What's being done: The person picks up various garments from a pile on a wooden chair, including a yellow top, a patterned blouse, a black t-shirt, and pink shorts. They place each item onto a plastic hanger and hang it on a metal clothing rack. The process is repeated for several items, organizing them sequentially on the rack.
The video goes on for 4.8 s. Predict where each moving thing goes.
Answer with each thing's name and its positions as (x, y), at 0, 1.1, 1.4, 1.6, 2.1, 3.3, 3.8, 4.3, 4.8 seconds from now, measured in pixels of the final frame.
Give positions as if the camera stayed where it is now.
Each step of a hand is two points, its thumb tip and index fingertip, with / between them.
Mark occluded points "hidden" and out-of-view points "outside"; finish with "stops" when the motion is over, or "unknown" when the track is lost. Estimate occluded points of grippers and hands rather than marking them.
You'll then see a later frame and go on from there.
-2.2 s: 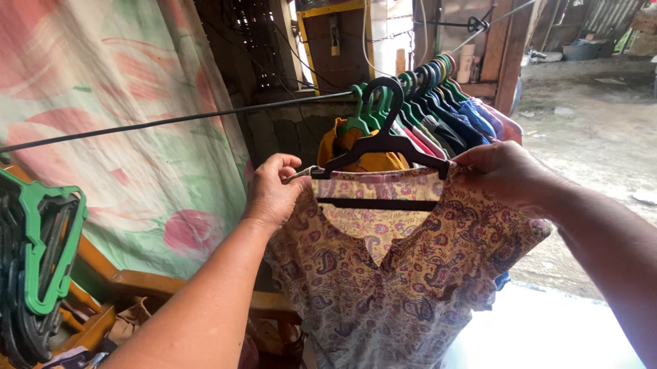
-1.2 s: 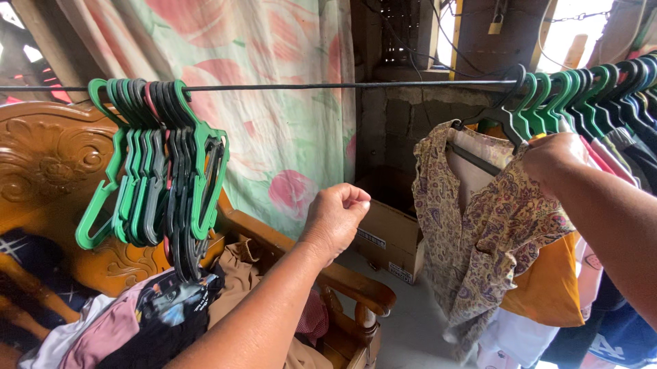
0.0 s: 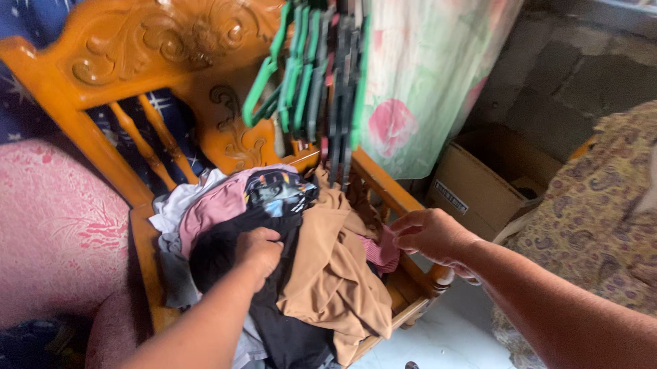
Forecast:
black printed t-shirt: (251, 256) (283, 234) (333, 278) (362, 297) outside hidden hidden hidden hidden
left hand: (281, 244)/(277, 237) (322, 219)/(332, 200) (344, 243)/(347, 254) (316, 242)/(338, 263) (505, 285)/(526, 283) outside outside outside outside
right hand: (399, 244)/(393, 230) (369, 205)/(358, 232) (373, 233)/(357, 232) (384, 268)/(364, 251) outside outside outside outside outside

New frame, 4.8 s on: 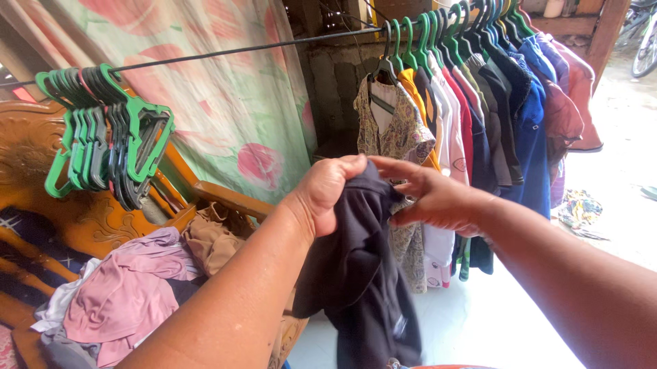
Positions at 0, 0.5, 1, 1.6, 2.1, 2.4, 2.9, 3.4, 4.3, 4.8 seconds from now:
black printed t-shirt: (359, 261) (365, 274) (391, 249) (379, 260) (390, 259) (383, 265) (381, 238) (353, 235) (262, 229) (233, 230)
left hand: (360, 159)/(379, 168) (328, 189)/(316, 191) (322, 226)/(321, 230) (366, 191)/(360, 164) (324, 157)/(339, 154) (306, 187)/(331, 166) (301, 176)/(312, 158) (272, 161)/(284, 149) (226, 186)/(229, 160) (212, 203)/(225, 174)
right hand: (390, 222)/(366, 155) (357, 175)/(353, 156) (380, 150)/(375, 128) (409, 156)/(401, 147) (393, 215)/(389, 190) (438, 172)/(422, 169) (426, 160)/(413, 146) (411, 155)/(380, 139) (269, 142)/(256, 134) (153, 131)/(175, 118)

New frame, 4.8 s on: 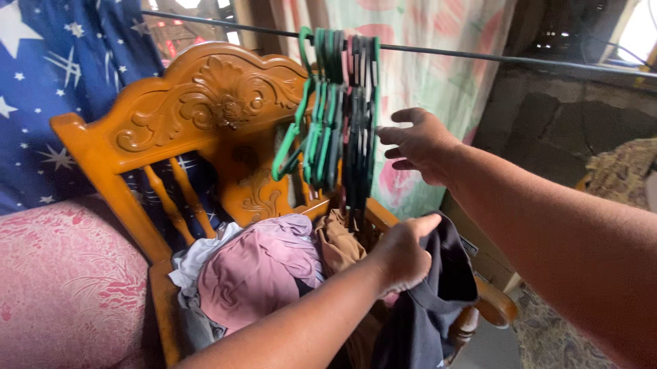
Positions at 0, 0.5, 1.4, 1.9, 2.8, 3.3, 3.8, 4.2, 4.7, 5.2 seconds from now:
black printed t-shirt: (431, 302) (429, 295) (453, 358) outside outside outside outside outside outside outside
green plastic hanger: (375, 118) (385, 126) outside outside outside (625, 319) outside outside outside outside
left hand: (412, 252)/(435, 217) (412, 261)/(433, 219) (442, 261)/(447, 220) (585, 304)/(588, 258) (652, 289)/(627, 284) (552, 294)/(543, 285) (614, 265)/(593, 261) (590, 223)/(578, 216) outside outside
right hand: (375, 131)/(392, 118) (383, 122)/(384, 122) outside (655, 327)/(642, 311) outside outside outside outside outside outside

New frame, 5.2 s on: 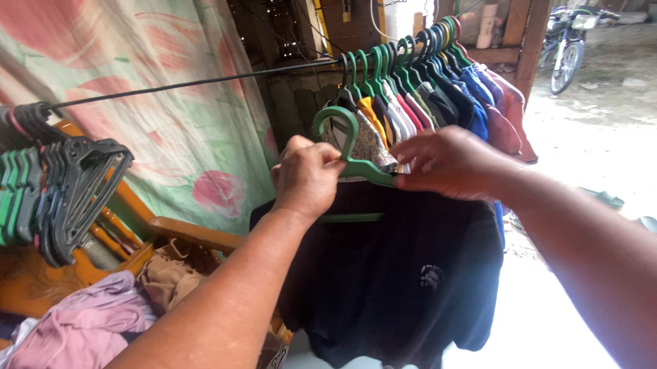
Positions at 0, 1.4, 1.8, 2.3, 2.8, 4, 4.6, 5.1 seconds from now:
black printed t-shirt: (385, 272) (419, 243) (407, 245) (412, 264) (420, 246) (373, 195) (358, 175) (358, 175)
green plastic hanger: (351, 172) (400, 110) (375, 138) (397, 155) (374, 137) (350, 99) (316, 101) (316, 101)
left hand: (344, 164)/(340, 164) (351, 147)/(343, 143) (328, 166)/(324, 160) (351, 181)/(346, 182) (281, 166)/(283, 166) (203, 186)/(210, 185) (236, 213)/(242, 212) (166, 288)/(172, 287)
right hand: (403, 183)/(394, 155) (477, 131)/(470, 106) (524, 162)/(520, 147) (474, 189)/(468, 178) (427, 168)/(438, 150) (369, 122)/(384, 125) (301, 162)/(301, 144) (231, 240)/(229, 233)

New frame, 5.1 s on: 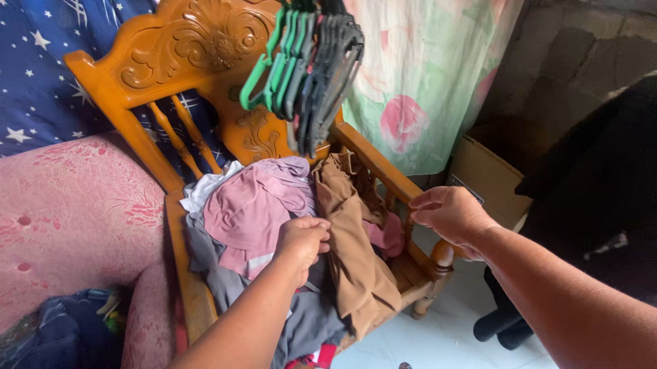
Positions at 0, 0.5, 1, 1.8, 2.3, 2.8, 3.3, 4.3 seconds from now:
pink drawstring shorts: (257, 210) (257, 210) (257, 210) (247, 205) (254, 193) (284, 189) (427, 261) hidden
left hand: (327, 226)/(330, 226) (294, 212)/(298, 211) (266, 223)/(264, 215) (262, 230)/(256, 223) (268, 192)/(270, 186) (331, 183)/(346, 194) (352, 208)/(383, 238) outside
right hand: (416, 219)/(413, 206) (371, 210)/(371, 203) (362, 206)/(366, 202) (360, 212)/(364, 210) (343, 212)/(347, 213) (338, 200)/(332, 209) (426, 232)/(400, 214) outside

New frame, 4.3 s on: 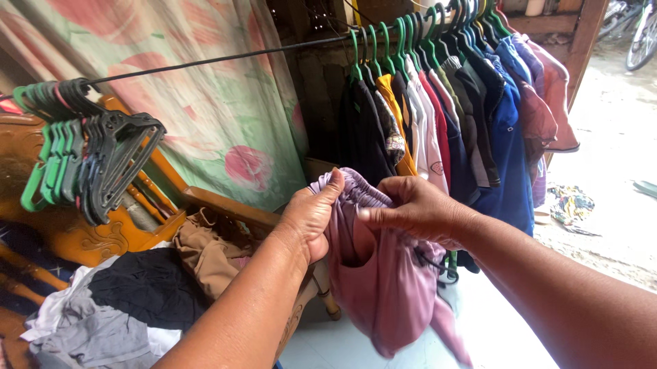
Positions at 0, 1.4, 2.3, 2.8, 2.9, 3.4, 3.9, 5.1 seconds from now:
pink drawstring shorts: (385, 272) outside outside outside outside (590, 359) (376, 316) (134, 228)
left hand: (338, 168)/(353, 181) outside/(619, 177) (579, 208)/(566, 189) (444, 269)/(442, 248) (488, 269)/(462, 242) (326, 294)/(324, 273) (245, 301)/(277, 249) (191, 225)/(194, 203)
right hand: (363, 216)/(368, 214) outside/(643, 182) outside (595, 211)/(565, 206) (560, 208)/(532, 191) (455, 228)/(429, 209) (358, 202)/(338, 176) (189, 161)/(193, 160)

